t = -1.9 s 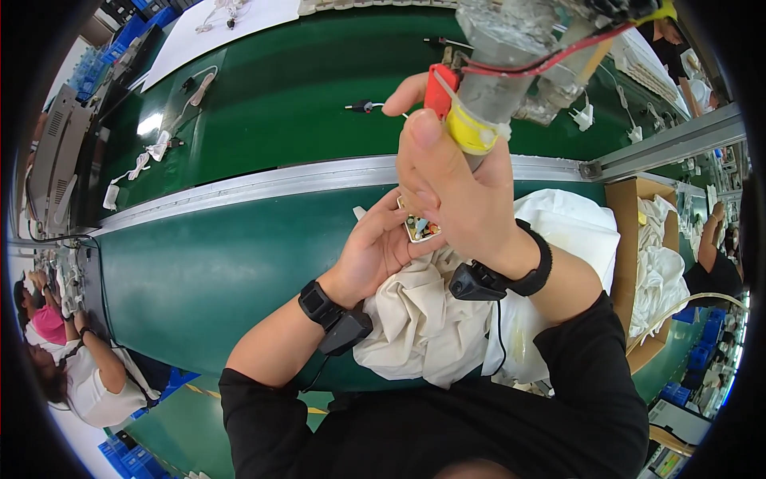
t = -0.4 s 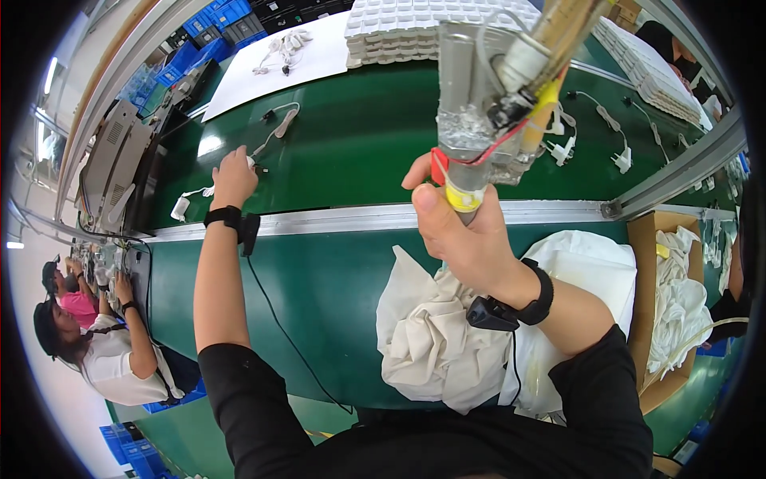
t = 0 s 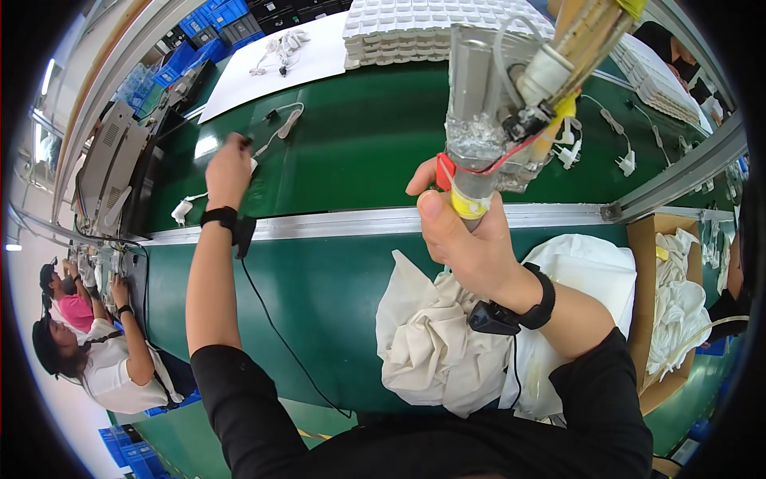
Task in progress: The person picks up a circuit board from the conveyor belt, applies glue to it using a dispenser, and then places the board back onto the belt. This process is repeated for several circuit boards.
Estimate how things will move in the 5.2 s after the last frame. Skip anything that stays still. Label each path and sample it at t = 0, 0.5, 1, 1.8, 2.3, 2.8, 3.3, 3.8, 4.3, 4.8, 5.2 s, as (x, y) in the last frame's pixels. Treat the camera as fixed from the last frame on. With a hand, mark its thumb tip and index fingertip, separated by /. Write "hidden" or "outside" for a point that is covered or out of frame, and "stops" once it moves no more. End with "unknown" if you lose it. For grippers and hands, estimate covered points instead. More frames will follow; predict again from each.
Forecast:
glue dispenser with red trigger and yellow tape: (475, 177) (494, 163) (511, 149) (508, 144) (506, 145) (498, 153) (491, 163) (483, 161) (472, 165) (454, 163) (447, 161)
white corded adapter with circuit board: (249, 165) (265, 166) (441, 253) (456, 265) (443, 257) (432, 253) (433, 253) (429, 252) (421, 141) hidden hidden
white corded adapter with circuit board: (182, 211) (182, 211) (182, 211) (182, 211) (182, 211) (182, 211) (182, 211) (182, 211) (182, 211) (182, 211) (236, 189)
left hand: (247, 152)/(242, 143) (276, 171)/(266, 160) (428, 243)/(443, 231) (463, 277)/(470, 247) (451, 266)/(460, 240) (436, 254)/(447, 230) (427, 250)/(453, 235) (425, 249)/(454, 236) (427, 154)/(445, 144) (395, 155)/(392, 130) (237, 196)/(229, 178)

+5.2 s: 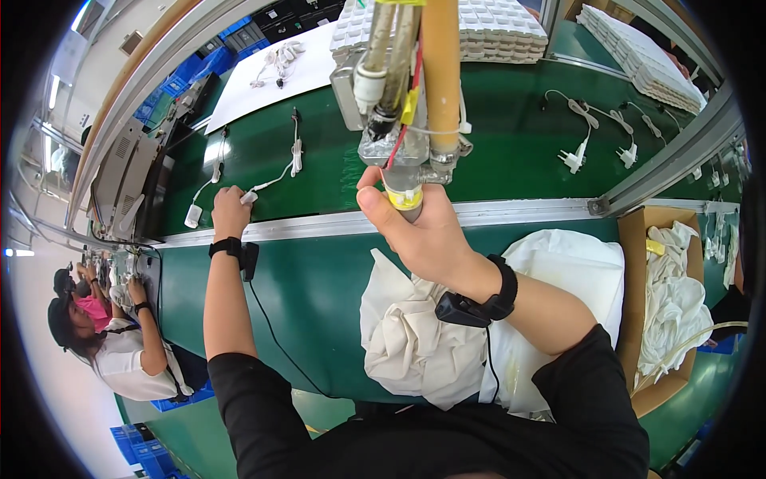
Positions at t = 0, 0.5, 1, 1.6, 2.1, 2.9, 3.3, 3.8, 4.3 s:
glue dispenser with red trigger and yellow tape: (402, 175) (433, 157) (468, 139) (465, 146) (457, 161) (456, 170) (448, 171) (454, 172) (445, 167)
white corded adapter with circuit board: (243, 198) (387, 227) (427, 250) (427, 254) (408, 240) (415, 241) (414, 231) (414, 215) hidden
left hand: (246, 201)/(238, 185) (386, 207)/(391, 203) (446, 258)/(454, 237) (448, 266)/(457, 241) (428, 243)/(436, 224) (424, 241)/(444, 225) unknown
right hand: (366, 194)/(364, 193) (390, 173)/(388, 173) (425, 149)/(417, 153) (425, 153)/(419, 160) (417, 169)/(411, 172) (415, 179)/(410, 181) (404, 182)/(402, 179) (415, 183)/(407, 179) (408, 180)/(403, 181)

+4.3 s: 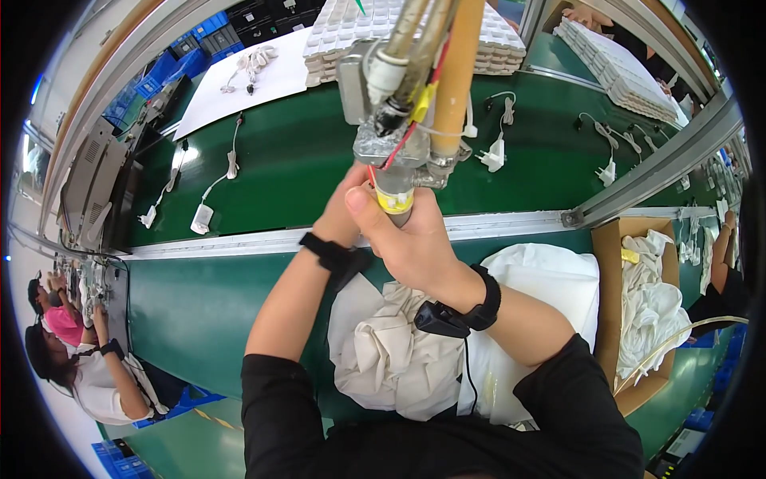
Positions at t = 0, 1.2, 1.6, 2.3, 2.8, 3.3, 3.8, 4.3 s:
glue dispenser with red trigger and yellow tape: (395, 178) (412, 169) (423, 156) (412, 162) (399, 182) (409, 179) (402, 190) (404, 178)
white corded adapter with circuit board: (202, 219) (329, 261) (384, 281) (377, 280) (364, 267) (374, 267) (380, 270) (344, 231)
left hand: (394, 195)/(391, 167) (334, 232)/(341, 227) (407, 271)/(413, 260) (405, 285)/(412, 262) (382, 264)/(392, 242) (382, 261)/(398, 241) (375, 261)/(402, 246) (345, 221)/(353, 204)
right hand: (352, 195)/(350, 195) (363, 188)/(360, 185) (377, 168)/(371, 172) (368, 174)/(365, 181) (354, 194)/(354, 199) (365, 190)/(362, 194) (356, 206)/(356, 202) (360, 198)/(356, 190)

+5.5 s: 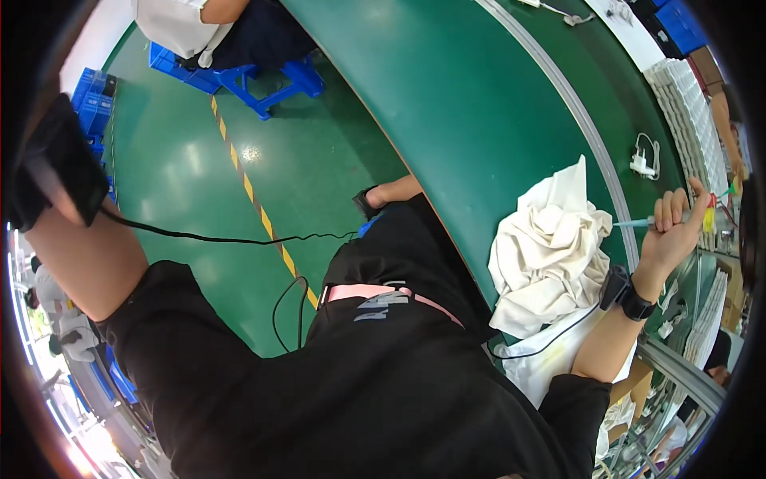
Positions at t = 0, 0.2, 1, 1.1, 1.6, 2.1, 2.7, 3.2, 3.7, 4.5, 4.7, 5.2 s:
glue dispenser with red trigger and yellow tape: (720, 219) (722, 213) (709, 207) (711, 206) (707, 196) (710, 194) (707, 188) (706, 184) (705, 187) (698, 184) (700, 188) (698, 180)
white corded adapter with circuit board: (529, 2) (529, 2) outside outside (585, 99) (579, 202) (579, 192) (579, 184) (579, 185) (589, 193) (590, 195) hidden
right hand: (703, 191)/(686, 173) (704, 186)/(689, 169) (698, 180)/(682, 166) (698, 179)/(682, 165) (697, 167)/(683, 158) (702, 166)/(685, 155) (697, 160)/(680, 154) (698, 157)/(679, 149) (697, 161)/(677, 151) (688, 158)/(671, 147) (691, 160)/(675, 148) (693, 157)/(678, 151)

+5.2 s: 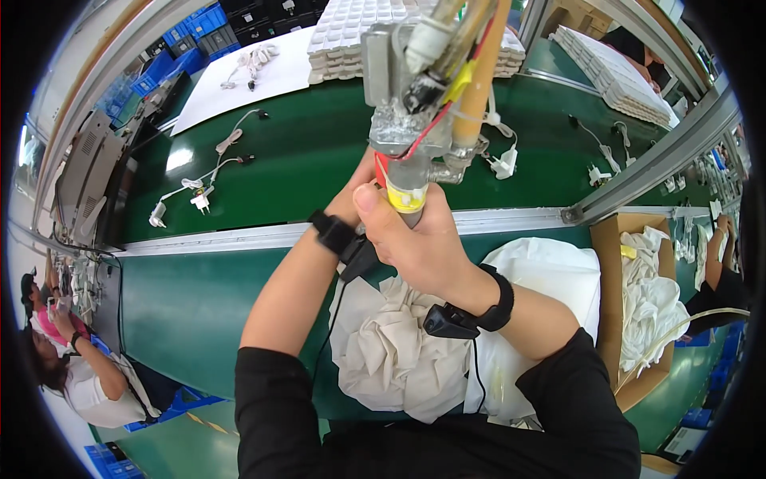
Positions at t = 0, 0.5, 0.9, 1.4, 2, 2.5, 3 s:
glue dispenser with red trigger and yellow tape: (407, 172) (400, 171) (399, 175) (401, 169) (418, 141) (406, 147) (395, 157)
white corded adapter with circuit board: (201, 200) (201, 200) (219, 196) (253, 176) (383, 273) (363, 273) (340, 258)
white corded adapter with circuit board: (158, 214) (158, 214) (158, 214) (158, 214) (225, 195) (227, 186) (231, 185)
left hand: (409, 163)/(412, 142) (315, 165)/(306, 150) (218, 188)/(219, 190) (253, 164)/(262, 157) (404, 280)/(414, 255) (397, 285)/(407, 256) (375, 266)/(385, 241)
right hand: (361, 193)/(358, 198) (359, 188)/(357, 196) (355, 193)/(354, 197) (357, 187)/(355, 188) (370, 156)/(366, 162) (358, 160)/(357, 173) (344, 169)/(343, 178)

